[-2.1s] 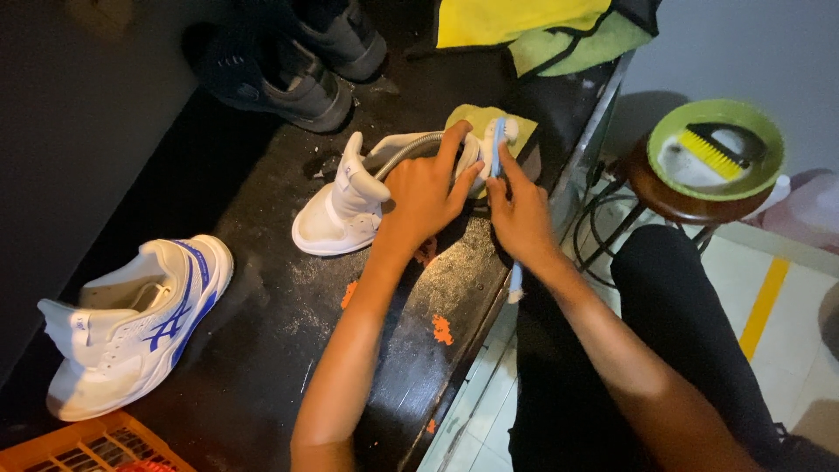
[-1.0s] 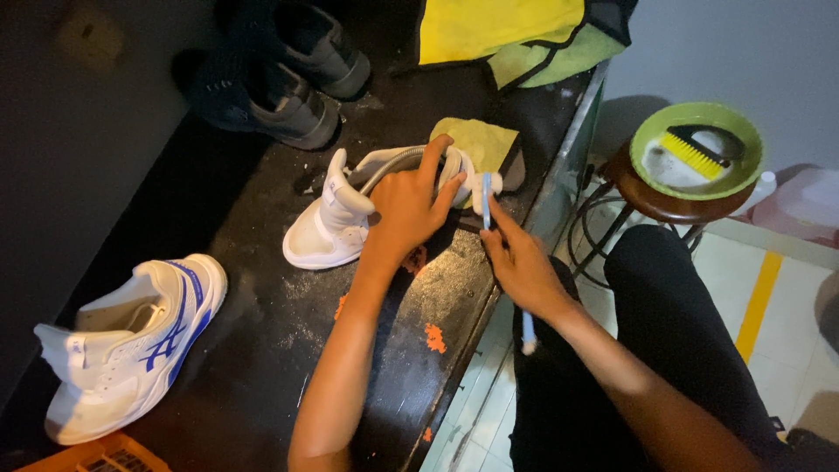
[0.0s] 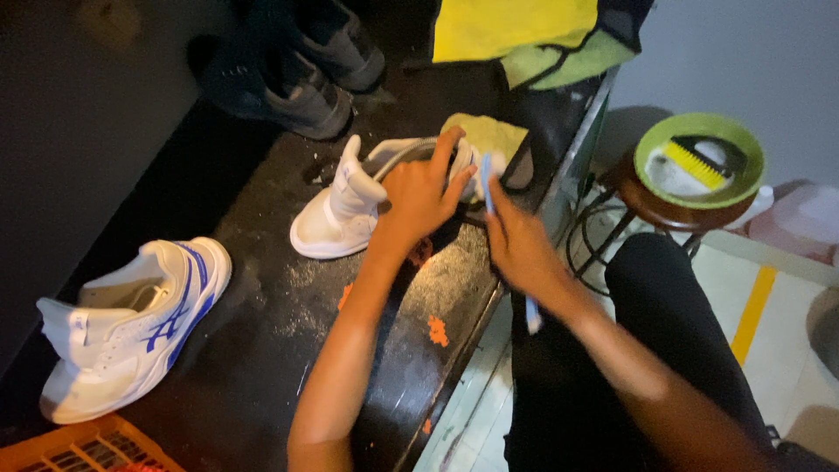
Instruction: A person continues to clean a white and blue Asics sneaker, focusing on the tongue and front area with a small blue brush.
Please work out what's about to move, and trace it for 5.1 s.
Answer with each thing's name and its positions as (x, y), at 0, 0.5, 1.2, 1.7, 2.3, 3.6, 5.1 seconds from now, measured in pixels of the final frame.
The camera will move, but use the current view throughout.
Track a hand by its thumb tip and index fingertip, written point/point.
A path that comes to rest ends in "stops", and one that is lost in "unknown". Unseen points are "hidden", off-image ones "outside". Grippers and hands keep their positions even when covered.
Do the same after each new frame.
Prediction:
white and blue Asics sneaker: (370, 199) (370, 200) (374, 194) (370, 205) (387, 191) (385, 216) (332, 214)
small blue brush with white bristles: (505, 233) (512, 203) (568, 148) (545, 162) (550, 136) (537, 191) (462, 311)
small olive green cloth with black trim: (492, 142) (492, 142) (492, 142) (499, 183) (503, 156) (468, 197) (423, 233)
left hand: (469, 173)/(458, 130) (472, 175)/(461, 129) (455, 175)/(433, 136) (415, 166)/(398, 132) (421, 157)/(405, 143) (420, 176)/(416, 166) (367, 145)/(360, 134)
right hand: (490, 216)/(490, 180) (496, 188)/(495, 151) (533, 142)/(558, 126) (516, 165)/(529, 138) (524, 132)/(525, 123) (511, 202)/(498, 181) (422, 311)/(418, 280)

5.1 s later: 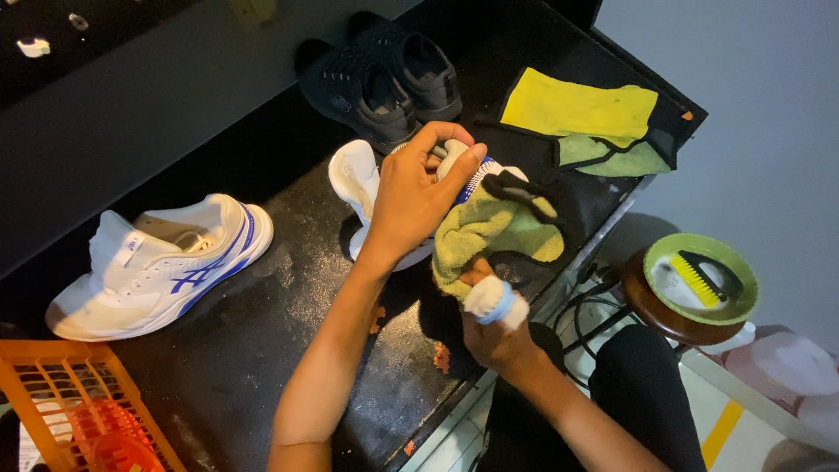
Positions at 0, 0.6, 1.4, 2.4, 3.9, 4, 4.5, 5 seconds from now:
white and blue Asics sneaker: (426, 197) (428, 204) (432, 194) (442, 231) (418, 228) stops
small blue brush with white bristles: (496, 315) (538, 289) (523, 250) (525, 254) (532, 251) (532, 249) (515, 238) (489, 261)
small olive green cloth with black trim: (496, 233) (483, 317) (490, 233) (496, 243) stops
left hand: (478, 151)/(470, 143) (461, 138)/(445, 131) (474, 164)/(451, 126) (496, 186)/(502, 164) (487, 186)/(491, 167) (484, 185)/(489, 165) (477, 182)/(483, 162) (473, 179)/(479, 159)
right hand: (463, 304)/(462, 279) (517, 294)/(509, 278) (498, 252)/(494, 229) (518, 240)/(501, 233) (522, 258)/(522, 219) (528, 259)/(524, 219) (508, 257)/(496, 216) (489, 276)/(466, 238)

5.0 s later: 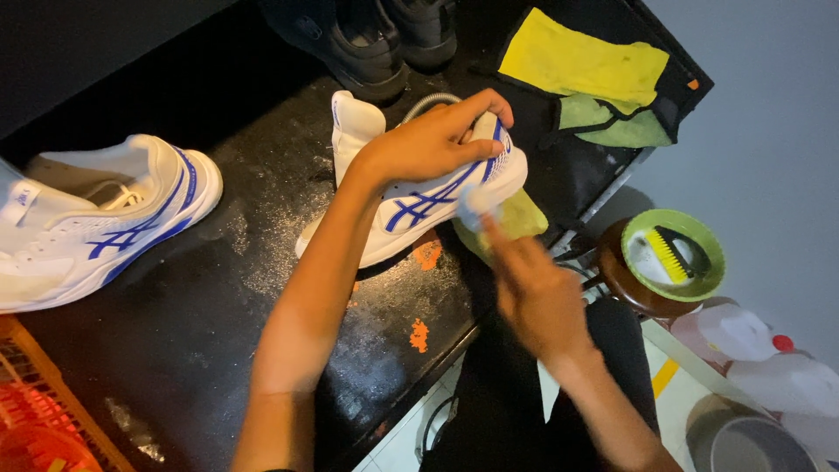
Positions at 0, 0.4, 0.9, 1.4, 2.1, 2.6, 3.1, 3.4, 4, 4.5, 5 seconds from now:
white and blue Asics sneaker: (419, 199) (427, 195) (434, 183) (429, 181) (428, 182) (433, 184) (447, 177) (454, 182) (446, 211) stops
small blue brush with white bristles: (505, 249) (540, 221) (482, 250) (493, 236) (491, 238) (535, 217) (577, 208) (592, 207) (580, 226) (542, 247) (570, 237)
left hand: (497, 149)/(505, 124) (500, 141)/(505, 121) (506, 130)/(512, 111) (492, 114)/(497, 97) (496, 118)/(503, 101) (505, 119)/(511, 101) (515, 117)/(519, 98) (523, 129)/(531, 106) (530, 169)/(539, 149) (526, 161)/(541, 139) (526, 173)/(540, 154)
right hand: (502, 265)/(480, 221) (530, 235)/(538, 186) (491, 270)/(462, 227) (509, 253)/(477, 203) (506, 261)/(477, 214) (531, 235)/(523, 184) (566, 227)/(567, 174) (580, 226)/(575, 174) (574, 245)/(565, 199) (540, 256)/(531, 223) (561, 253)/(559, 209)

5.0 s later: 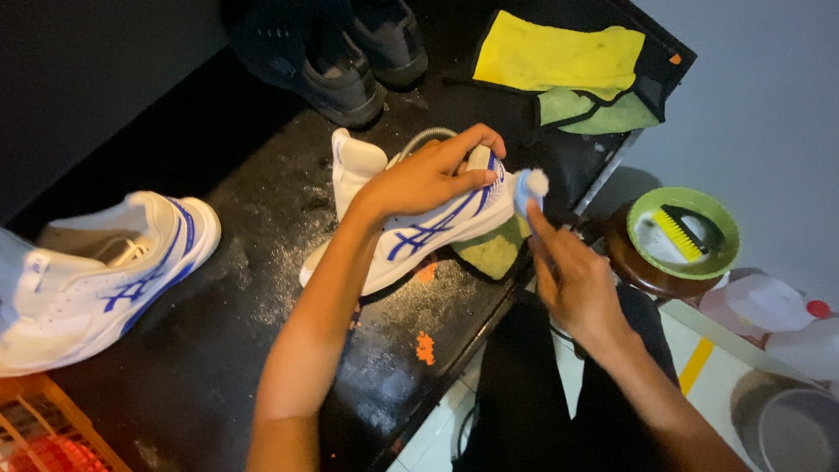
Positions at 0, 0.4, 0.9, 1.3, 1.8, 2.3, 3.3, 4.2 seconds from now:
white and blue Asics sneaker: (417, 229) (418, 227) (413, 209) (405, 206) (401, 206) (404, 202) (402, 201) (421, 205)
small blue brush with white bristles: (543, 236) (515, 253) (472, 264) (480, 246) (497, 227) (465, 256) (477, 253) (550, 193)
left hand: (486, 180)/(499, 159) (487, 173)/(497, 155) (475, 140)/(475, 125) (462, 134)/(461, 119) (457, 133)/(459, 116) (458, 137)/(461, 117) (449, 134)/(457, 115) (472, 142)/(483, 113)
right hand: (537, 253)/(527, 209) (513, 271)/(498, 237) (481, 297)/(452, 249) (493, 268)/(457, 230) (499, 251)/(478, 201) (481, 286)/(445, 239) (487, 286)/(457, 237) (540, 210)/(538, 160)

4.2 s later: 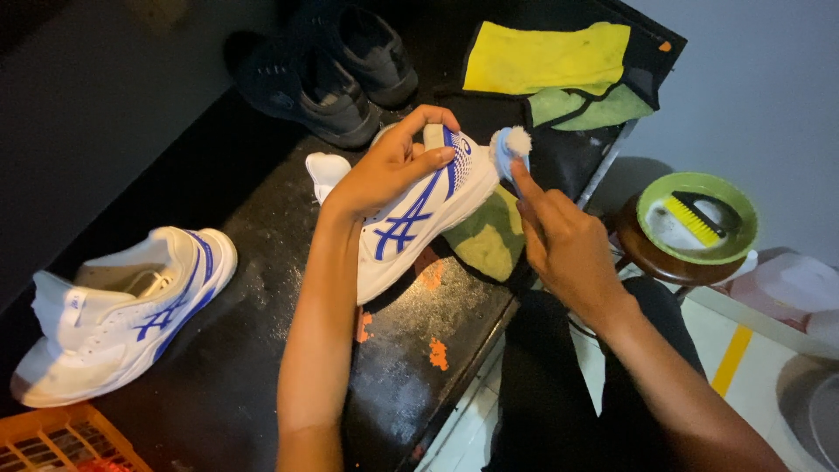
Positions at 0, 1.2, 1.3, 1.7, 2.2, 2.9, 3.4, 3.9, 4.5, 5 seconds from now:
white and blue Asics sneaker: (406, 219) (403, 234) (406, 237) (403, 228) (391, 231) (386, 237) (377, 238) (363, 224) (352, 231) (371, 239)
small blue brush with white bristles: (527, 194) (557, 295) (563, 294) (570, 236) (528, 255) (519, 195) (480, 259) (452, 284) (568, 181) (511, 230)
small olive green cloth with black trim: (488, 236) (488, 236) (488, 236) (488, 236) (481, 247) (477, 190) (439, 213) (410, 295) (512, 160) (487, 198)
left hand: (446, 155)/(454, 126) (465, 191)/(468, 143) (475, 195)/(477, 150) (460, 177)/(458, 142) (436, 159)/(436, 147) (439, 165)/(437, 160) (426, 157)/(428, 155) (392, 142)/(401, 138) (396, 167)/(391, 153) (424, 186)/(424, 157)
right hand: (521, 211)/(510, 163) (553, 287)/(539, 246) (556, 280)/(551, 237) (517, 236)/(551, 210) (502, 252)/(507, 235) (488, 200)/(490, 173) (452, 270)/(447, 252) (426, 305)/(422, 285) (522, 182)/(532, 164) (501, 204)/(482, 192)

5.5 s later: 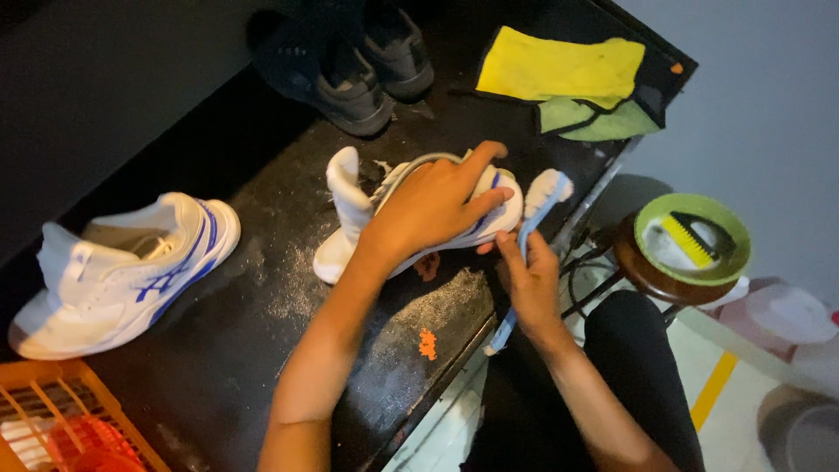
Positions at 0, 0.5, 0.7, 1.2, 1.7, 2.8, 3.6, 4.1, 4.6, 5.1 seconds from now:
white and blue Asics sneaker: (406, 223) (410, 235) (416, 236) (419, 241) (416, 237) (414, 239) (407, 229) (413, 238) stops
small blue brush with white bristles: (523, 249) (539, 279) (546, 288) (542, 261) (498, 301) (518, 277) (472, 304) (492, 270) (478, 258) (490, 235)
left hand: (500, 193)/(503, 151) (503, 201)/(497, 188) (506, 201)/(501, 188) (510, 202)/(508, 194) (510, 198)/(507, 192) (506, 192)/(503, 186) (470, 235)/(451, 211) (449, 204)/(431, 215) (454, 200)/(407, 200) (450, 196)/(402, 199)
right hand: (504, 241)/(496, 232) (535, 256)/(538, 220) (533, 276)/(530, 241) (534, 263)/(532, 226) (494, 306)/(486, 271) (509, 278)/(513, 247) (470, 307)/(463, 268) (491, 286)/(494, 246) (487, 283)/(473, 239) (498, 258)/(483, 212)

